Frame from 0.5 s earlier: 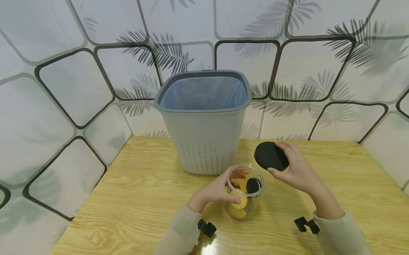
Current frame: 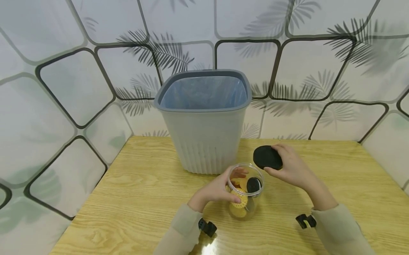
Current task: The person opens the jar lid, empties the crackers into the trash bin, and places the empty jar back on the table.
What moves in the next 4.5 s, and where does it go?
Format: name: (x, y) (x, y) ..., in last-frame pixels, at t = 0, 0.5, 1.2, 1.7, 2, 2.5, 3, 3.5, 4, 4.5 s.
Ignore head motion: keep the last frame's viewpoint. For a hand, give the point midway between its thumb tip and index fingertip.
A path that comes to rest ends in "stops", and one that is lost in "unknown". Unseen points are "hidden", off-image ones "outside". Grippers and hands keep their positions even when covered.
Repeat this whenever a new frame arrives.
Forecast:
black round jar lid: (268, 158) (265, 165) (266, 171) (266, 174) (266, 174) (267, 177) (267, 178) (270, 179) stops
right hand: (267, 157) (264, 164) (264, 169) (264, 173) (266, 176) (268, 180) (268, 179) (268, 166) (268, 157) (268, 147)

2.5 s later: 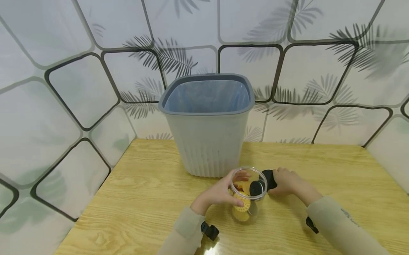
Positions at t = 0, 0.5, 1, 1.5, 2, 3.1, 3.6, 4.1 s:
right hand: (271, 183) (271, 182) (271, 170) (271, 160) (271, 150) (265, 112) (261, 102) (252, 99)

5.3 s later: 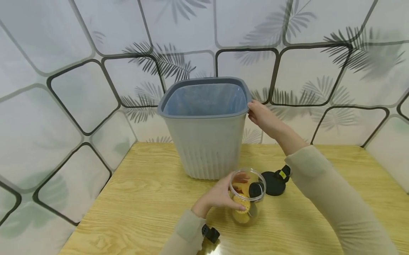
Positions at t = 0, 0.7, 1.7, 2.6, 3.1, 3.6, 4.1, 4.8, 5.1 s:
clear plastic jar: (247, 197) (236, 189) (189, 183) (170, 178) (162, 173) (150, 160) (136, 143) (137, 115) (145, 101)
pile of yellow and dark crackers: (245, 203) (236, 193) (191, 187) (172, 183) (165, 179) (154, 165) (141, 149) (137, 116) (145, 106)
left hand: (246, 190) (235, 181) (187, 172) (167, 171) (160, 166) (148, 154) (136, 138) (140, 109) (149, 99)

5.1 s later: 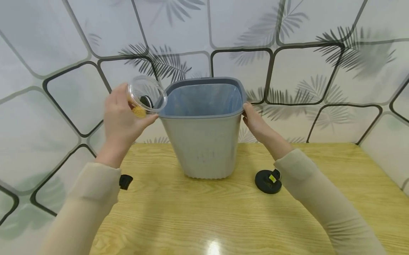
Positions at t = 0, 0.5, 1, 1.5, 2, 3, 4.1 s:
clear plastic jar: (141, 101) (142, 95) (153, 92) (157, 90) (161, 87) (166, 84) (156, 89)
pile of yellow and dark crackers: (141, 107) (129, 97) (132, 90) (138, 85) (148, 86) (194, 110) hidden
left hand: (144, 100) (157, 94) (173, 92) (178, 93) (183, 87) (188, 91) (179, 92)

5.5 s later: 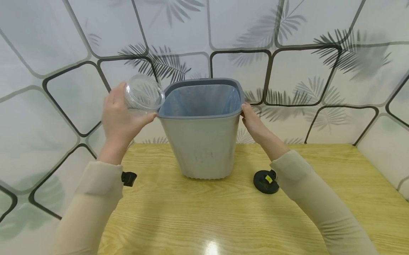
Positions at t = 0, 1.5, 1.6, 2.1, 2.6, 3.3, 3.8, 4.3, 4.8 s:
clear plastic jar: (139, 99) (152, 159) (153, 162) (156, 171) (162, 177) (178, 181) (198, 182) (222, 183) (233, 186)
left hand: (142, 98) (151, 154) (152, 157) (155, 166) (162, 172) (178, 176) (198, 177) (222, 178) (232, 180)

